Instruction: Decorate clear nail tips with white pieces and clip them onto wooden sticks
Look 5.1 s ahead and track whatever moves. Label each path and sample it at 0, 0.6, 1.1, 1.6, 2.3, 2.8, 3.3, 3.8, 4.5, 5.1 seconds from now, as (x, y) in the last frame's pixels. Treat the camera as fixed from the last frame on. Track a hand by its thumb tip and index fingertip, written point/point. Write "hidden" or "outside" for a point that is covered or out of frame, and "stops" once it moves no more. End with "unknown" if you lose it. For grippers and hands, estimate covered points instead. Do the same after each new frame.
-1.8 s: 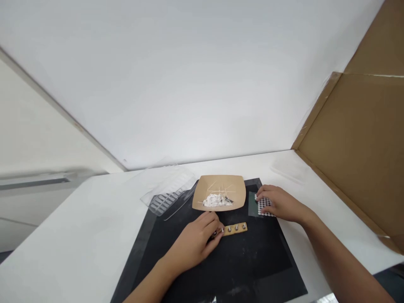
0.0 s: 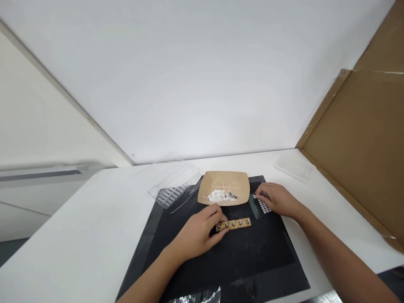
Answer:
left hand: (225, 228)/(226, 225) (231, 229)/(233, 227) (229, 227)/(233, 228) (229, 226)/(233, 226) (226, 223)/(230, 223) (226, 225)/(230, 224) (225, 224)/(229, 225) (225, 224)/(229, 224) (221, 222)/(226, 223) (218, 230)/(217, 226)
right hand: (258, 196)/(258, 198) (236, 224)/(236, 226) (233, 226)/(234, 226) (234, 226)/(234, 225) (258, 199)/(259, 201) (261, 203)/(261, 204) (258, 203)/(259, 206) (256, 206)/(260, 208) (257, 206)/(256, 207) (258, 206)/(256, 206)

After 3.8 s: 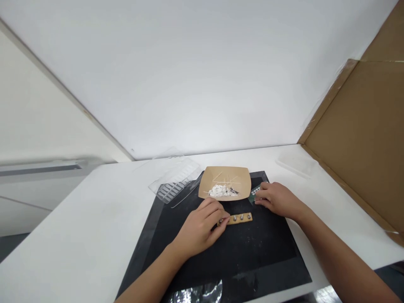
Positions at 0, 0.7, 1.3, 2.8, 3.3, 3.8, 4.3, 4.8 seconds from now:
left hand: (226, 218)/(230, 219) (222, 216)/(227, 218) (219, 225)/(218, 220) (219, 220)/(219, 222) stops
right hand: (257, 201)/(261, 203) (258, 202)/(257, 202) (259, 201)/(257, 202) (250, 218)/(252, 220) (249, 218)/(241, 221) (247, 223)/(235, 219) (240, 228)/(227, 220) (236, 232)/(226, 223)

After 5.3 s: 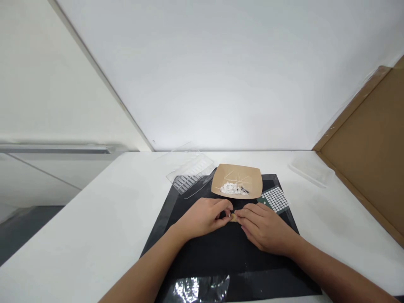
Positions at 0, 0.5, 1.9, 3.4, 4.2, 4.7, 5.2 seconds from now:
left hand: (228, 217)/(230, 213) (231, 217)/(229, 220) (230, 217)/(226, 218) (229, 217)/(228, 218) (220, 201)/(219, 201) (187, 179)/(187, 178) (191, 180)/(193, 179)
right hand: (243, 227)/(236, 221) (246, 224)/(236, 218) (248, 221)/(233, 215) (245, 217)/(241, 210) (246, 224)/(241, 210) stops

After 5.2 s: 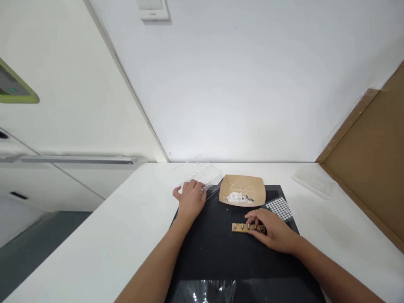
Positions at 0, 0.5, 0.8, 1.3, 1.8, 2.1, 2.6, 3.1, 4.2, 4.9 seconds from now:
left hand: (202, 189)/(204, 188) (201, 194)/(203, 194) (205, 190)/(203, 196) (207, 186)/(205, 192) (216, 190)/(214, 196) (216, 191)/(214, 196) (218, 191)/(216, 195) (218, 192)/(217, 196) (200, 189)/(201, 191) (201, 197)/(197, 191)
right hand: (252, 232)/(246, 219) (252, 232)/(246, 220) (252, 232)/(246, 221) (266, 211)/(263, 208) (276, 218)/(276, 198) (288, 204)/(291, 191) (304, 215)/(311, 204) (305, 211)/(309, 210) (311, 197)/(307, 198) (307, 198)/(305, 198)

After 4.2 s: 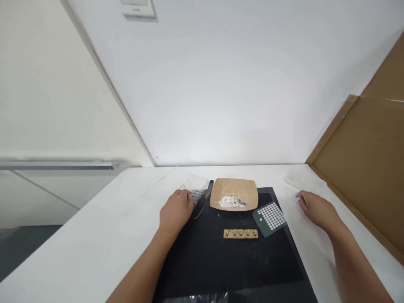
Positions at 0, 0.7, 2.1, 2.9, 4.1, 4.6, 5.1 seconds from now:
clear sheet of nail tips: (196, 195) (191, 199) (191, 199) (193, 198) (194, 190) (167, 177) (157, 174)
left hand: (190, 195)/(191, 196) (191, 204)/(187, 197) (188, 199)/(184, 198) (190, 198)/(186, 196) (193, 196)/(194, 198) (165, 181)/(163, 181) (154, 179)/(152, 179)
right hand: (302, 198)/(299, 199) (299, 200)/(297, 199) (296, 200)/(294, 198) (295, 201)/(292, 199) (293, 201)/(291, 199) (294, 202)/(292, 200) (296, 199)/(295, 191)

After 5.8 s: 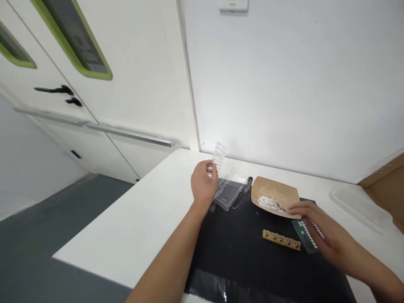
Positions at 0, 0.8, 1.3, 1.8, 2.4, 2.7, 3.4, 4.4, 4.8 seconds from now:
clear sheet of nail tips: (217, 159) (210, 166) (211, 166) (212, 164) stops
clear nail tip: hidden hidden hidden hidden hidden hidden hidden (237, 243) (247, 269)
right hand: (307, 224)/(291, 212) (228, 185)/(230, 183) (228, 186)/(227, 183) (219, 192)/(223, 186) (220, 196)/(221, 188) (221, 195)/(222, 188) (221, 191)/(223, 189) (233, 232)/(227, 231) (231, 196)/(228, 194)

